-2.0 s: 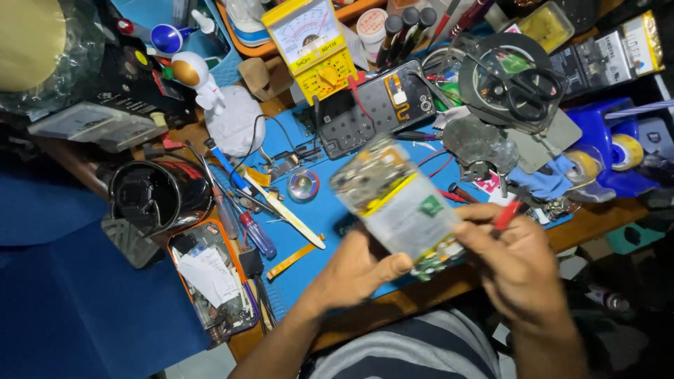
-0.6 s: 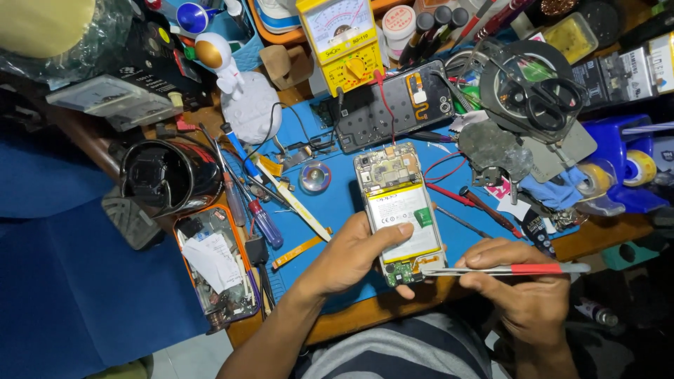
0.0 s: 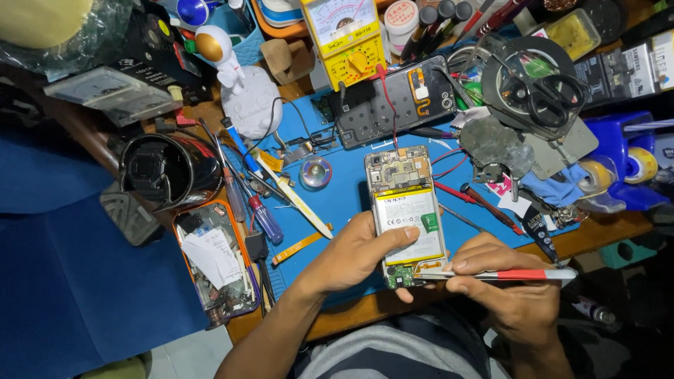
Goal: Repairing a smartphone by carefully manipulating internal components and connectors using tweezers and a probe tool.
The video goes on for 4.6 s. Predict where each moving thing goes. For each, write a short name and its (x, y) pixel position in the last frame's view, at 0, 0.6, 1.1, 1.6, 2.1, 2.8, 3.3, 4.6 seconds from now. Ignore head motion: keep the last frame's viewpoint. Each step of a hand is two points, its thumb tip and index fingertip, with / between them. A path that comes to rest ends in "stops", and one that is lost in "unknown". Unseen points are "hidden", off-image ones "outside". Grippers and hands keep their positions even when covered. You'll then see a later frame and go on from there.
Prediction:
red-handled tweezers: (500, 275) (497, 284) (493, 284) (489, 284) (492, 287) (492, 293) stops
left hand: (414, 232)/(429, 224) (418, 235)/(433, 229) (419, 236)/(432, 232) (415, 231)/(437, 217) (414, 232)/(435, 226) (417, 230)/(441, 223) (417, 229)/(441, 218) (415, 252)/(445, 221)
right hand: (451, 284)/(459, 269) (448, 291)/(455, 274) (443, 289)/(450, 276) (444, 291)/(450, 275) (444, 294)/(452, 278) (444, 299)/(452, 283) stops

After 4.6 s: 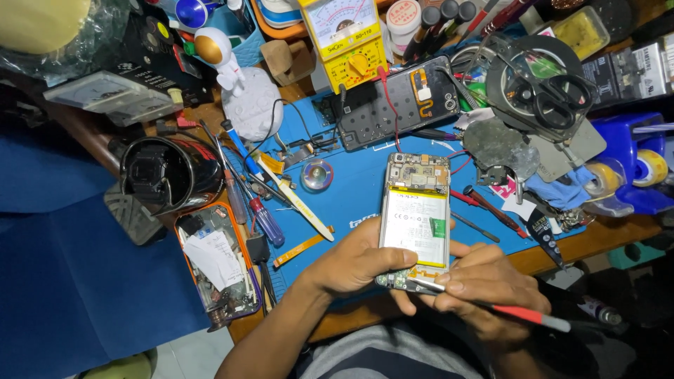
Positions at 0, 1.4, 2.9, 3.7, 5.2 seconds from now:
opened smartphone with exposed battery: (415, 223) (415, 225) (412, 221) (413, 220) (395, 198)
red-handled tweezers: (493, 306) (487, 305) (485, 300) (486, 296) (467, 283)
small green circuit board: (394, 280) (395, 283) (393, 279) (393, 273) (407, 260)
left hand: (416, 260)/(447, 226) (417, 260)/(450, 227) (416, 255)/(447, 220) (417, 251)/(448, 217) (401, 217)/(429, 192)
right hand: (443, 304)/(450, 289) (463, 306)/(459, 294) (463, 303)/(458, 289) (467, 300)/(461, 287) (419, 276)/(415, 251)

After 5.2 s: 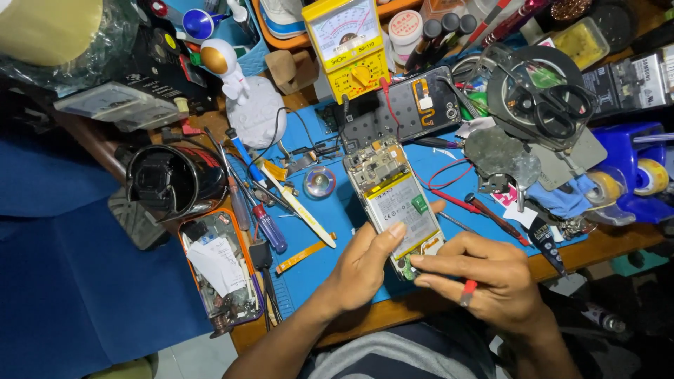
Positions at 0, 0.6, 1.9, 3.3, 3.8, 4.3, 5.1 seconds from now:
opened smartphone with exposed battery: (396, 205) (389, 205) (435, 269) (411, 230) (405, 225) (402, 216) (402, 216)
red-handled tweezers: (468, 291) (541, 237) (560, 240) (491, 221) (478, 229) (477, 245) (476, 244)
small green circuit board: (409, 267) (489, 234) (519, 238) (470, 240) (455, 247) (442, 248) (424, 247)
left hand: (402, 225)/(430, 200) (393, 217)/(422, 198) (432, 298)/(436, 275) (411, 263)/(401, 203) (408, 254)/(406, 205) (393, 231)/(365, 186) (422, 247)/(426, 234)
right hand: (420, 283)/(416, 258) (503, 231)/(492, 231) (530, 244)/(534, 239) (480, 236)/(467, 205) (461, 238)/(453, 205) (446, 256)/(444, 236) (431, 257)/(432, 239)

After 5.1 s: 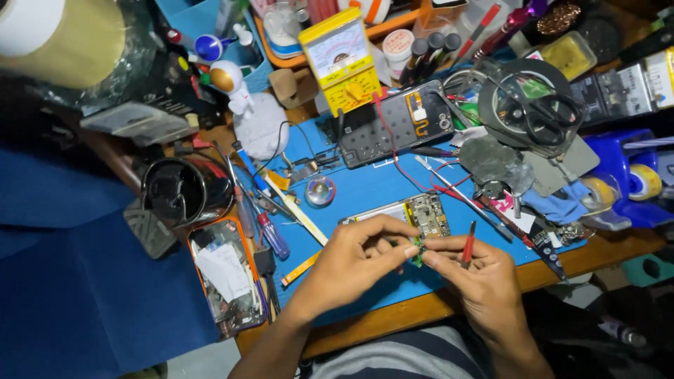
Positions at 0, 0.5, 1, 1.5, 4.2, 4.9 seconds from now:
red-handled tweezers: (469, 247) (465, 245) (469, 245) (456, 247) (429, 264) (429, 264)
small green circuit board: (417, 251) (416, 250) (423, 260) (399, 235) (383, 234) (383, 234)
thin metal rod tool: (457, 191) (457, 191) (457, 191) (457, 191) (456, 189) (486, 188)
left hand: (414, 249)/(417, 237) (410, 243)/(410, 235) (412, 266)/(410, 249) (390, 249)/(403, 223) (424, 350)/(457, 357) (323, 226)/(308, 247)
right hand: (426, 260)/(427, 243) (430, 250)/(420, 237) (434, 252)/(423, 241) (442, 254)/(454, 228) (502, 216)/(493, 198) (537, 207)/(525, 193)

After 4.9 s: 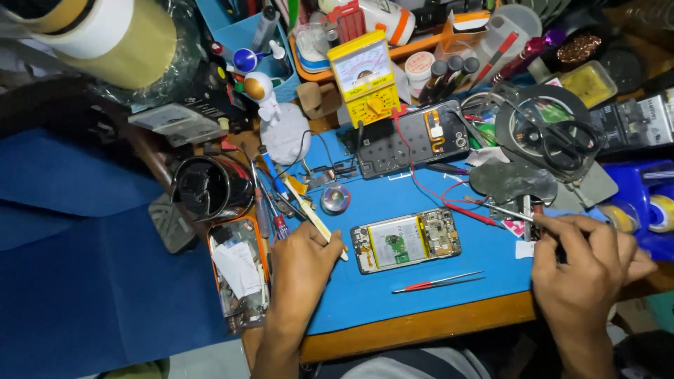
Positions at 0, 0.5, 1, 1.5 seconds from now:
red multimeter probe: (473, 215) (467, 216) (508, 273) (528, 258)
left hand: (337, 233)/(322, 252) (298, 255)/(292, 260) (307, 210)/(284, 212) (302, 210)/(282, 216)
right hand: (551, 232)/(540, 217) (478, 232)/(482, 221) (527, 294)/(511, 290) (513, 275)/(501, 209)

